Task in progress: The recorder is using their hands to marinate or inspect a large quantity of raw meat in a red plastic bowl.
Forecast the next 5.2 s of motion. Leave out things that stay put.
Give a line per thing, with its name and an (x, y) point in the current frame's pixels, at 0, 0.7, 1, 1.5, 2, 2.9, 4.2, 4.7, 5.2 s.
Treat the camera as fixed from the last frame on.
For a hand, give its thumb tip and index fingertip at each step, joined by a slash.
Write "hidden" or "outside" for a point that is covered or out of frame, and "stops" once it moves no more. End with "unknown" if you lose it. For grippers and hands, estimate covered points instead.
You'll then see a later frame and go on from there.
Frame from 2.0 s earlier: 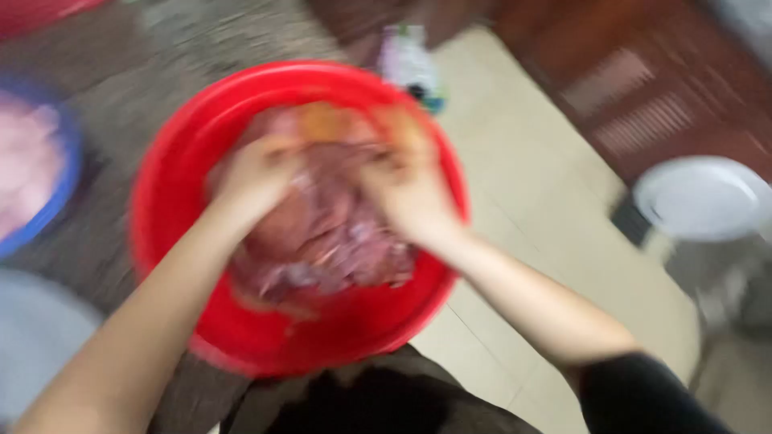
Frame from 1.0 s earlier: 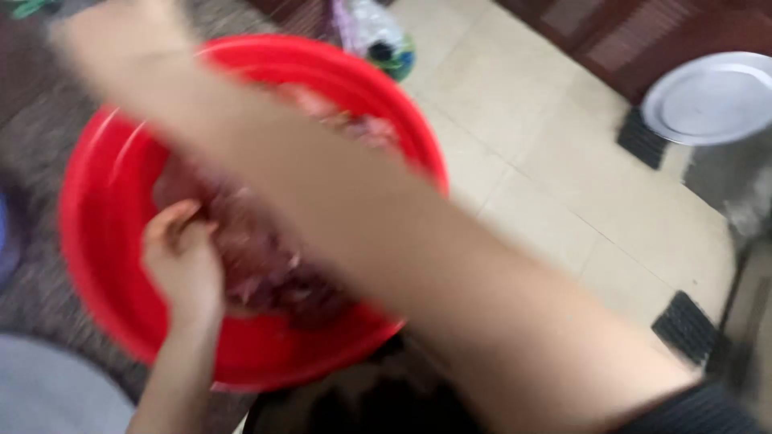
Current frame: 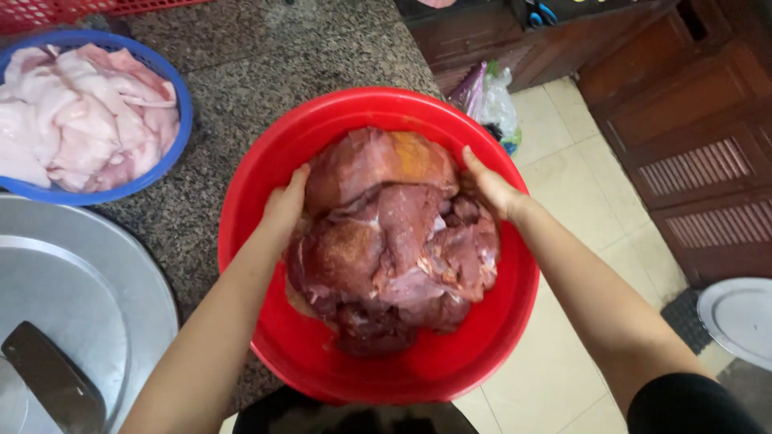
pile of raw red meat: (388, 239) (392, 212) (384, 213) (368, 260) (364, 287) (358, 268) (363, 240) (345, 260) (361, 276)
left hand: (303, 168)/(306, 188) (357, 148)/(352, 166) (374, 168)/(362, 165) (433, 258)/(391, 212) (409, 352)/(379, 294) (342, 360)/(318, 291) (260, 262)/(251, 235) (272, 274)/(239, 243) (259, 270)/(236, 238)
right hand: (467, 146)/(439, 175) (402, 132)/(380, 159) (405, 151)/(384, 158) (484, 227)/(457, 217) (437, 322)/(457, 284) (357, 367)/(341, 317) (437, 147)/(424, 157) (269, 183)/(279, 185) (331, 328)/(297, 298)

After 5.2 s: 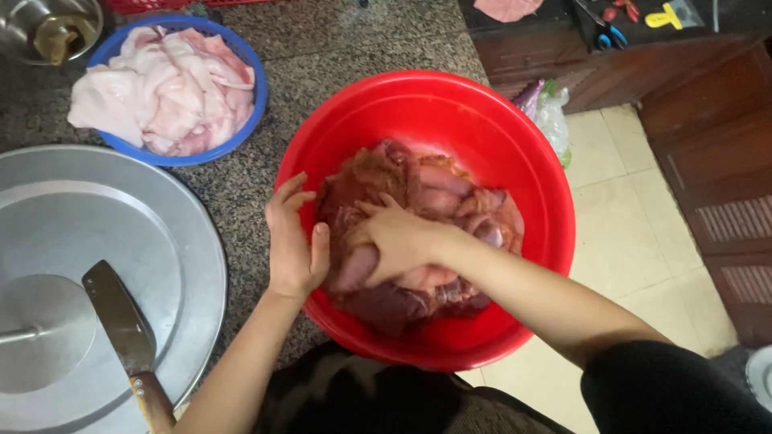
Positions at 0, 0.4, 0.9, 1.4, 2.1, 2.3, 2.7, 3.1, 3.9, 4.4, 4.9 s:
pile of raw red meat: (413, 235) (412, 229) (411, 230) (400, 223) (417, 222) (417, 224) (401, 219) (398, 230) (406, 234) (412, 248) (398, 247)
left hand: (323, 222)/(308, 192) (324, 206)/(319, 189) (335, 210)/(333, 192) (336, 209)/(332, 193) (362, 189)/(354, 166) (365, 164)/(364, 143) (346, 153)/(338, 133) (329, 191)/(316, 170) (402, 146)/(371, 128) (453, 167)/(434, 159) (399, 227)/(376, 177)
right hand: (374, 288)/(346, 257) (425, 311)/(402, 274) (429, 243)/(415, 202) (442, 167)/(420, 137) (460, 233)/(492, 209) (471, 238)/(500, 219) (469, 240)/(510, 235) (481, 230)/(511, 214) (503, 209)/(499, 220) (482, 183)/(468, 196) (406, 201)/(416, 181)

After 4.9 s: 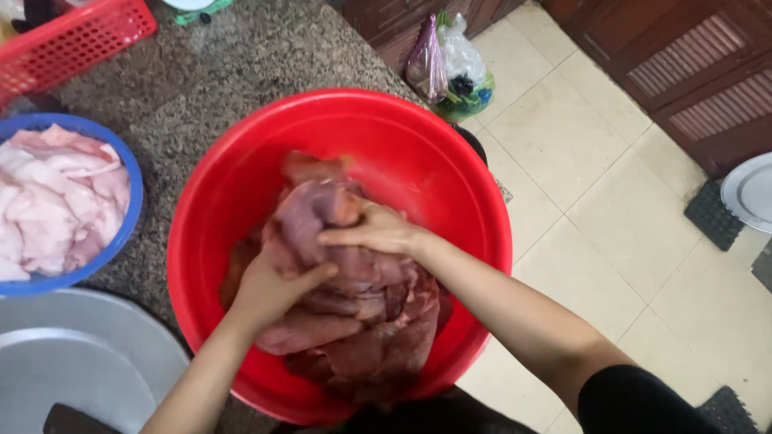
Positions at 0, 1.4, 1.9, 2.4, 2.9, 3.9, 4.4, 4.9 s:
pile of raw red meat: (341, 283) (351, 262) (356, 255) (375, 246) (370, 245) (357, 246) (360, 256) (359, 272)
left hand: (330, 269)/(292, 220) (408, 309)/(369, 256) (399, 243)/(360, 204) (372, 179)/(349, 143) (342, 178)/(328, 169) (258, 261)/(236, 241) (243, 265)/(219, 246) (243, 261)/(223, 248)
right hand: (325, 241)/(336, 203) (422, 269)/(389, 221) (411, 225)/(383, 167) (395, 312)/(470, 253) (356, 253)/(430, 199) (282, 265)/(279, 260) (382, 299)/(361, 289) (419, 209)/(402, 182)

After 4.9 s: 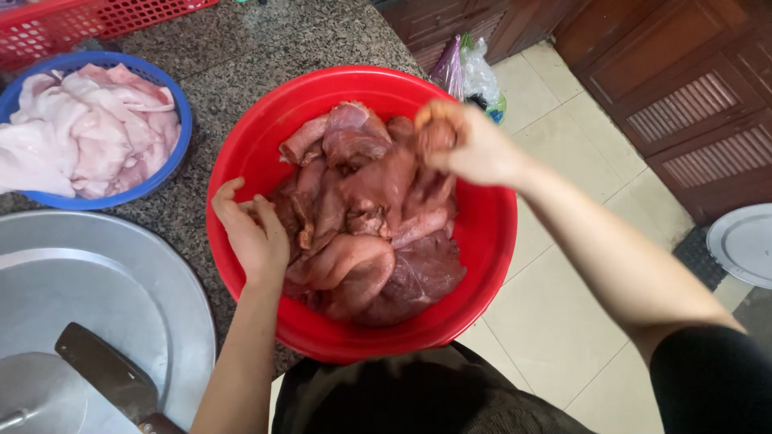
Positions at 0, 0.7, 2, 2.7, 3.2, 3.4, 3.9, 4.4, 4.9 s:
pile of raw red meat: (368, 215) (363, 201) (373, 200) (367, 194) (367, 165) (372, 165) (358, 191) (342, 183) (342, 187)
left hand: (259, 199)/(243, 183) (269, 195)/(257, 186) (315, 205)/(335, 223) (314, 157)/(341, 159) (319, 98)/(345, 109) (323, 85)/(348, 99) (304, 97)/(321, 118) (293, 209)/(278, 191) (310, 214)/(273, 192)
right hand: (429, 162)/(418, 136) (421, 157)/(434, 143) (419, 199)/(377, 216) (415, 166)/(380, 174) (437, 88)/(409, 105) (422, 91)/(403, 97) (322, 194)/(350, 125) (341, 130)/(328, 107) (401, 193)/(417, 191)

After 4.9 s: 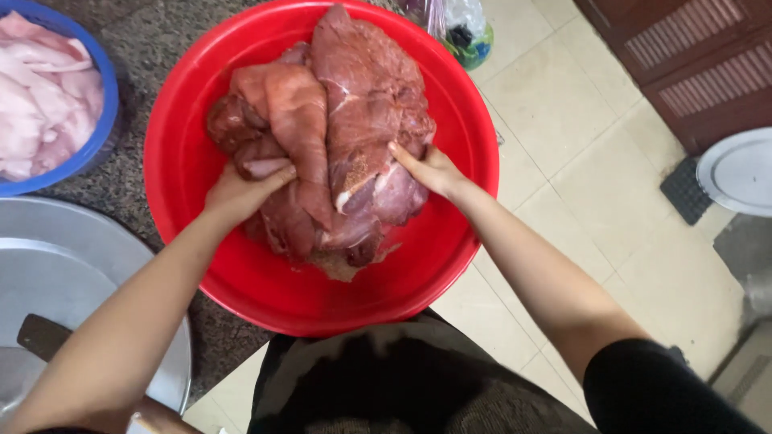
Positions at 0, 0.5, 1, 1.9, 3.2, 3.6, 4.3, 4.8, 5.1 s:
left hand: (292, 172)/(249, 148) (262, 159)/(300, 170) (297, 178)/(324, 190) (310, 132)/(341, 104) (321, 122)/(283, 68) (302, 110)/(254, 66) (269, 150)/(239, 164) (254, 196)/(237, 165) (238, 196)/(220, 167)
right hand: (394, 143)/(411, 139) (392, 165)/(361, 186) (376, 187)/(366, 177) (283, 68)/(290, 44) (341, 79)/(327, 59) (410, 130)/(420, 117) (325, 214)/(329, 232) (375, 205)/(373, 202) (433, 170)/(447, 161)

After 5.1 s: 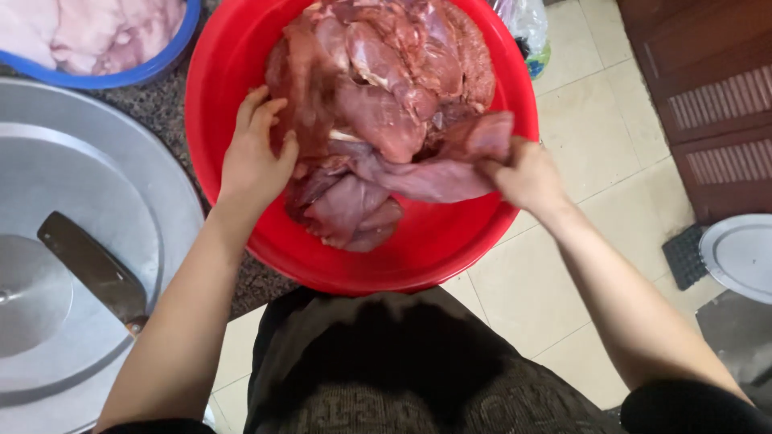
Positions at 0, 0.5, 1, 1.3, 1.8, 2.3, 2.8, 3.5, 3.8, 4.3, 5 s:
pile of raw red meat: (380, 115) (376, 127) (378, 126) (377, 131) (376, 129) (371, 131) (376, 126) (407, 126) (406, 119) (422, 123) (386, 124)
left hand: (291, 136)/(283, 101) (279, 138)/(266, 106) (263, 137)/(248, 108) (261, 134)/(246, 105) (262, 139)/(245, 109) (265, 129)/(251, 101) (341, 186)/(337, 145) (456, 132)/(463, 126) (465, 130)/(466, 133) (428, 140)/(406, 138) (354, 125)/(355, 93)
right hand: (482, 166)/(496, 163) (359, 234)/(318, 212) (308, 216)/(292, 199) (375, 248)/(370, 240) (296, 219)/(285, 198) (340, 200)/(334, 178) (381, 140)/(401, 116) (539, 114)/(549, 72) (543, 123)/(555, 79) (469, 161)/(472, 115) (452, 154)/(443, 143)

